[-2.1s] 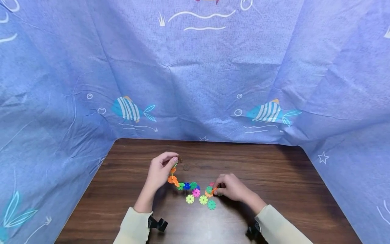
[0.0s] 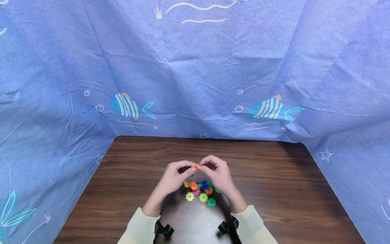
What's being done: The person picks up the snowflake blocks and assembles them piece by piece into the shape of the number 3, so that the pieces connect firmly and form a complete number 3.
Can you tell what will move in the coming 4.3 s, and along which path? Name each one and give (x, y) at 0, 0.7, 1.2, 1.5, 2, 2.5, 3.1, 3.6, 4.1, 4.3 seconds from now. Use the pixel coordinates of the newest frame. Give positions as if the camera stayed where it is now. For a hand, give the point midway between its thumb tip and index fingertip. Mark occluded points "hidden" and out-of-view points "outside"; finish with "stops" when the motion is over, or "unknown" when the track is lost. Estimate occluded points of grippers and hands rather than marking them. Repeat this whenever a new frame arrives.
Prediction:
multicolored snowflake block chain: (192, 185) (180, 182) (180, 183) (180, 183) (181, 187) (181, 189) (180, 188) (179, 190) (188, 185) (186, 186)
orange snowflake block: (195, 166) (178, 157) (177, 157) (178, 157) (187, 163) (190, 167) (191, 167) (191, 169) (202, 160) (202, 160)
light green snowflake block: (218, 190) (218, 190) (218, 188) (221, 183) (203, 163) (196, 164) (197, 166) (195, 167) (207, 160) (207, 159)
left hand: (197, 170) (177, 160) (176, 159) (176, 159) (185, 165) (189, 168) (191, 168) (192, 169) (187, 168) (187, 166)
right hand: (199, 167) (216, 182) (218, 186) (220, 186) (206, 165) (198, 165) (198, 167) (197, 168) (209, 159) (210, 159)

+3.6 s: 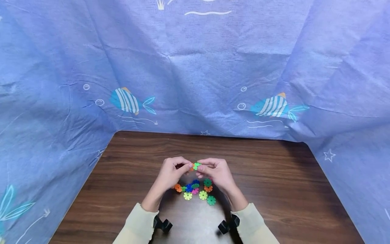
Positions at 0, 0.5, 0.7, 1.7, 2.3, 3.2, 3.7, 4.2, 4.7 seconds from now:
multicolored snowflake block chain: (179, 188) (188, 183) (186, 184) (185, 182) (182, 181) (172, 177) (175, 180) (176, 163) (170, 184)
orange snowflake block: (191, 167) (203, 159) (203, 158) (205, 158) (204, 159) (196, 158) (191, 162) stops
light green snowflake block: (196, 166) (208, 158) (208, 157) (212, 158) (211, 160) (191, 151) (186, 156) (183, 154) (182, 152)
left hand: (193, 167) (187, 166) (187, 164) (190, 161) (189, 160) (187, 159) (186, 162) (184, 160) (185, 156)
right hand: (198, 166) (210, 157) (211, 157) (210, 160) (210, 161) (193, 152) (188, 157) (183, 159) (182, 154)

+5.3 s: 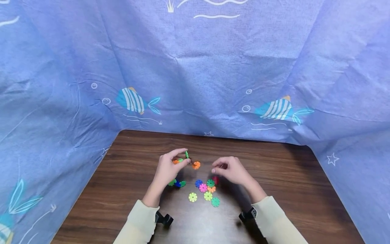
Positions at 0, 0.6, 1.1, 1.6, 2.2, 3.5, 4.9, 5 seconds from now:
multicolored snowflake block chain: (173, 182) (174, 182) (173, 186) (179, 189) (188, 173) (194, 173) (173, 188) (173, 186)
orange snowflake block: (196, 165) (197, 165) (200, 174) (204, 181) (205, 177) (205, 181) (201, 178) (200, 176)
light green snowflake block: (187, 155) (186, 154) (191, 160) (199, 168) (201, 170) (203, 171) (192, 166) (191, 165)
green snowflake block: (211, 183) (209, 181) (210, 162) (204, 161) (202, 165) (204, 165) (193, 159) (192, 158)
left hand: (189, 156) (187, 156) (192, 162) (200, 170) (202, 172) (206, 173) (192, 162) (191, 161)
right hand: (212, 169) (210, 184) (212, 164) (208, 161) (204, 166) (206, 164) (214, 171) (215, 173)

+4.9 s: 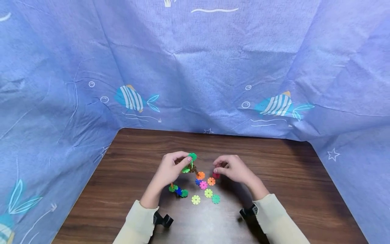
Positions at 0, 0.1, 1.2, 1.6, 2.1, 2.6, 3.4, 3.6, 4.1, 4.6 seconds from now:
multicolored snowflake block chain: (172, 186) (173, 184) (171, 184) (169, 189) (169, 194) (171, 196) (170, 181) (170, 179) (172, 178) (175, 176)
orange snowflake block: (200, 176) (200, 173) (200, 183) (197, 192) (198, 194) (198, 194) (198, 174) (197, 171) (199, 171) (200, 171)
light green snowflake block: (192, 164) (191, 162) (191, 167) (193, 171) (194, 173) (194, 173) (185, 164) stops
green snowflake block: (193, 157) (191, 156) (192, 159) (196, 165) (197, 167) (197, 168) (186, 158) stops
red snowflake block: (216, 176) (216, 175) (209, 156) (205, 161) (205, 163) (203, 165) (189, 152) stops
orange snowflake block: (211, 181) (211, 181) (211, 181) (211, 181) (211, 181) (211, 181) (211, 181) (212, 182) (213, 182) (211, 171)
left hand: (192, 159) (190, 158) (191, 162) (195, 166) (197, 167) (197, 168) (184, 156) stops
right hand: (214, 169) (215, 171) (210, 159) (207, 163) (204, 164) (203, 165) (212, 176) (212, 179) (213, 183) (212, 172)

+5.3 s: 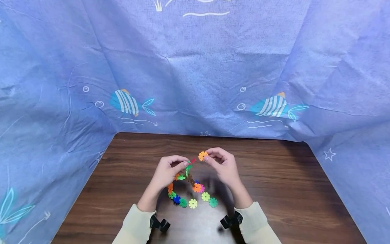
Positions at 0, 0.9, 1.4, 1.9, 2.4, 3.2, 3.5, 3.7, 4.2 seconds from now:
multicolored snowflake block chain: (171, 187) (170, 195) (171, 194) (164, 184) (164, 183) (168, 187) (170, 193) (172, 195) (173, 196)
orange snowflake block: (197, 188) (197, 192) (198, 193) (188, 174) (187, 169) (193, 178) (196, 193) (197, 196) (200, 197)
light green snowflake block: (187, 171) (187, 176) (186, 178) (172, 168) (169, 165) (176, 171) (181, 179) (183, 182) (185, 183)
green snowflake block: (189, 167) (190, 172) (188, 174) (168, 162) (165, 160) (172, 165) (179, 172) (181, 175) (183, 176)
red snowflake block: (194, 161) (193, 166) (182, 161) (171, 157) (166, 154) (173, 159) (182, 167) (184, 168) hidden
orange snowflake block: (203, 156) (198, 161) (194, 163) (171, 150) (165, 148) (175, 153) (185, 161) (188, 163) (191, 165)
pink snowflake block: (202, 189) (202, 189) (202, 189) (202, 189) (200, 189) (204, 161) (200, 161) stops
left hand: (188, 164) (191, 166) (192, 163) (169, 152) (163, 150) (173, 154) (183, 161) (186, 163) (189, 165)
right hand: (205, 157) (201, 162) (198, 163) (206, 169) (202, 190) (206, 163) (202, 163) stops

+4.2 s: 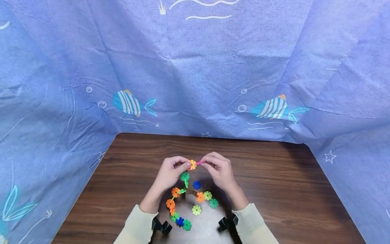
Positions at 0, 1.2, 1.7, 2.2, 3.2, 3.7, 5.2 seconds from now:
multicolored snowflake block chain: (174, 196) (174, 184) (167, 180) (169, 180) (180, 187) (178, 187) (174, 191)
orange snowflake block: (200, 197) (197, 176) (189, 169) (191, 171) (205, 185) (203, 187) (194, 180)
light green snowflake block: (186, 183) (179, 171) (171, 166) (173, 167) (188, 176) (187, 178) (176, 178)
green snowflake block: (185, 176) (176, 166) (167, 161) (169, 162) (185, 171) (185, 173) (171, 174)
red snowflake block: hidden (177, 160) (167, 155) (169, 156) (187, 166) hidden (170, 168)
orange snowflake block: (193, 165) (178, 154) (167, 149) (170, 150) (189, 160) (190, 161) (171, 163)
pink snowflake block: (200, 163) (184, 150) (172, 144) (175, 145) (196, 157) (196, 160) (174, 155)
yellow snowflake block: (208, 195) (208, 195) (207, 196) (209, 188) (205, 154) (203, 158) (178, 152)
left hand: (190, 165) (175, 154) (164, 149) (167, 149) (187, 159) (189, 161) (175, 153)
right hand: (201, 164) (215, 175) (207, 197) (209, 189) (208, 157) (204, 159) (215, 203)

